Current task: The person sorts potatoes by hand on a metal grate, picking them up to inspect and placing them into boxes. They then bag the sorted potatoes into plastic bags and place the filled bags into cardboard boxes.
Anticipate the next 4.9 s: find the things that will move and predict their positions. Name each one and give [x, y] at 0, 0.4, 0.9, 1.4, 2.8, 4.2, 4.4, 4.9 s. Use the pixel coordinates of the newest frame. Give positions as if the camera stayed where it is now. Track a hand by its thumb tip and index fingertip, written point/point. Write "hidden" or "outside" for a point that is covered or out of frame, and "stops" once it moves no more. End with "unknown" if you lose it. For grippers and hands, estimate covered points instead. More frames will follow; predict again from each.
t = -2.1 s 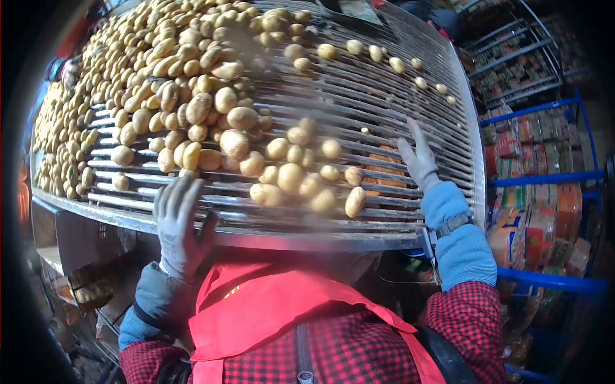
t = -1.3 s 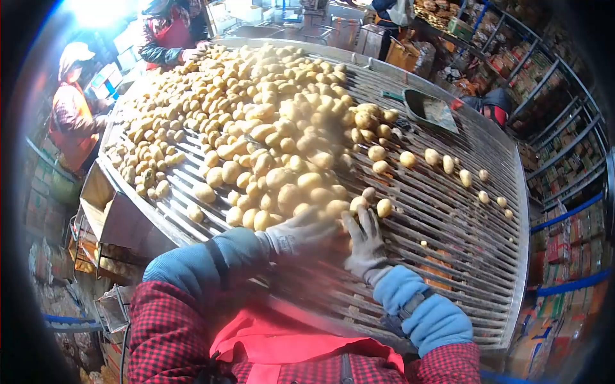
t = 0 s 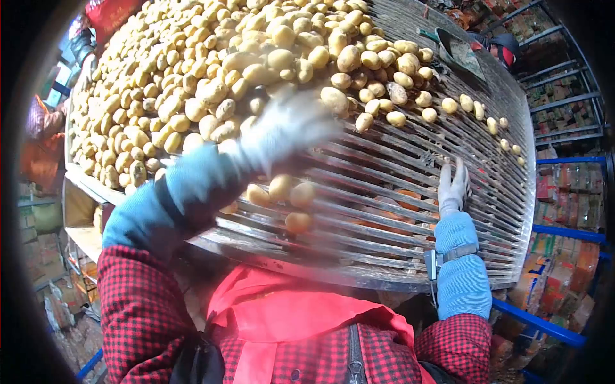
left hand: [313, 161]/[335, 134] [302, 194]/[316, 173] [141, 190]/[122, 163] [123, 182]/[107, 152] [92, 250]/[89, 241] [122, 179]/[104, 148] [121, 171]/[108, 135] [114, 146]/[105, 107]
right hand: [445, 166]/[458, 159] [432, 164]/[443, 152] [435, 160]/[446, 150] [201, 147]/[202, 120] [145, 199]/[140, 183] [135, 186]/[124, 147] [129, 170]/[119, 138] [115, 119]/[114, 96]

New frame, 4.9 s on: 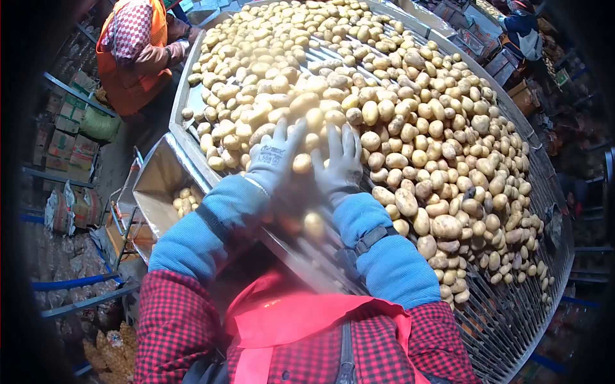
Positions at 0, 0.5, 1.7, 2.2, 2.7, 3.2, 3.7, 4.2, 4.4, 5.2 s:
small oval potato: hidden hidden hidden hidden [379, 228] [390, 242] hidden hidden hidden [386, 239]
left hand: [289, 176]/[301, 121] [300, 95]/[305, 70] [308, 130]/[304, 128] [272, 120]/[275, 108] [353, 213]/[378, 192] [336, 144]/[357, 128] [476, 149]/[491, 135] [459, 136]/[460, 125] [434, 129]/[440, 120] [348, 60]/[355, 46]
right hand: [313, 152]/[330, 125] [324, 79]/[339, 62] [412, 116]/[429, 102] [304, 147]/[317, 125] [399, 203]/[374, 195] [414, 224]/[392, 215] [401, 230]/[379, 219] [384, 236]/[381, 216] [395, 224]/[370, 219] [402, 225]/[381, 212]

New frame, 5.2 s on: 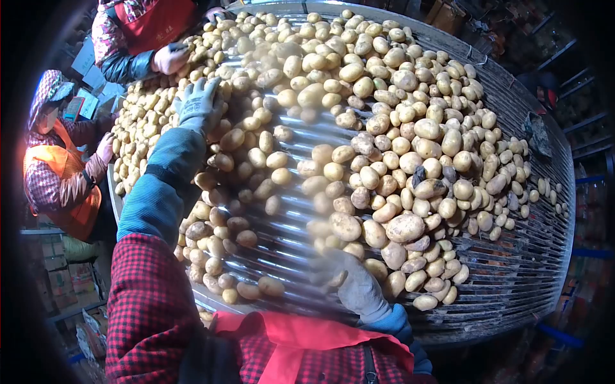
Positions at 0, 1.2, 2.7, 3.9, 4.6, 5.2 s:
left hand: [218, 103]/[218, 81] [257, 83]/[252, 73] [322, 301]/[335, 286] [282, 330]/[276, 317] [214, 368]/[203, 363] [263, 246]/[262, 224]
right hand: [346, 258]/[322, 250] [339, 263]/[322, 252] [359, 255]/[326, 244] [314, 287]/[287, 279] [305, 293]/[288, 280] [327, 277]/[310, 255]

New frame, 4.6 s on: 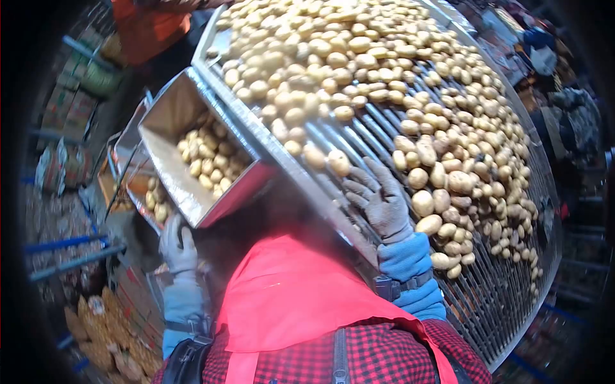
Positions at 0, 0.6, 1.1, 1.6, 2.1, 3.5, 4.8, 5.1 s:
small pinkish blemished potato: hidden hidden hidden hidden [410, 181] [416, 179] [434, 180] [433, 181]
left hand: [185, 232]/[177, 219] [362, 125]/[375, 109] [371, 89]/[386, 84] [414, 134]/[432, 125] [375, 89]/[390, 79] [436, 112]/[444, 101] [437, 114]/[457, 108] [416, 64]/[428, 61]
right hand: [382, 177]/[368, 162] [414, 168]/[400, 152] [423, 167]/[406, 153] [434, 163]/[417, 147] [432, 168]/[411, 157] [437, 167]/[412, 155] [457, 178]/[440, 159] [456, 179]/[437, 161]

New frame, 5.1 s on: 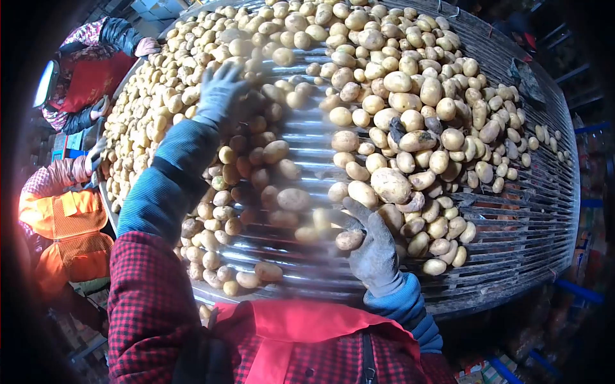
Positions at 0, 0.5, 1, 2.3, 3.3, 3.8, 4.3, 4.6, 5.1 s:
small pinkish blemished potato: [350, 239] [344, 241] [345, 241] [311, 277] [302, 286] [428, 272] [439, 273] [439, 273] [406, 287]
left hand: [245, 97]/[252, 79] [307, 88]/[301, 76] [295, 90]/[302, 85] [299, 285]/[297, 266] [257, 379]/[249, 380] [272, 293]/[270, 283] [383, 207]/[397, 187] [326, 241]/[325, 212] [368, 284]/[366, 260]
right hand: [375, 214]/[345, 198] [347, 223]/[329, 212] [349, 226]/[341, 200] [309, 270]/[294, 244] [292, 284]/[277, 266] [454, 255]/[427, 237] [469, 259]/[446, 239] [468, 258]/[446, 240] [410, 267]/[403, 255]

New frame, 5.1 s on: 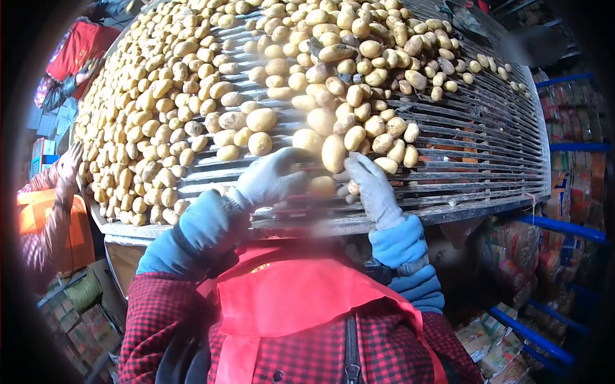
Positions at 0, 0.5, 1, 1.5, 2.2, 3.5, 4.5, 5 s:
small pinkish blemished potato: [355, 187] [328, 177] [286, 202] [266, 213] [264, 212] [361, 182] stops
large oblong potato: [333, 154] [308, 150] [234, 181] [164, 291] [186, 323] hidden hidden hidden
oval yellow potato: [323, 187] [301, 195] [257, 229] [193, 302] [171, 329] hidden hidden hidden
left hand: [306, 174]/[303, 156] [301, 176]/[298, 140] [236, 200]/[254, 187] [169, 304]/[151, 282] [177, 329]/[178, 334] [260, 161]/[269, 128] [291, 97]/[287, 97] [319, 81]/[308, 71]
right hand: [350, 158]/[345, 156] [312, 157]/[307, 143] [272, 180]/[259, 164] [253, 204]/[241, 191] [247, 197]/[238, 196] [374, 158]/[347, 153] [376, 156]/[351, 151] [374, 155]/[343, 152]

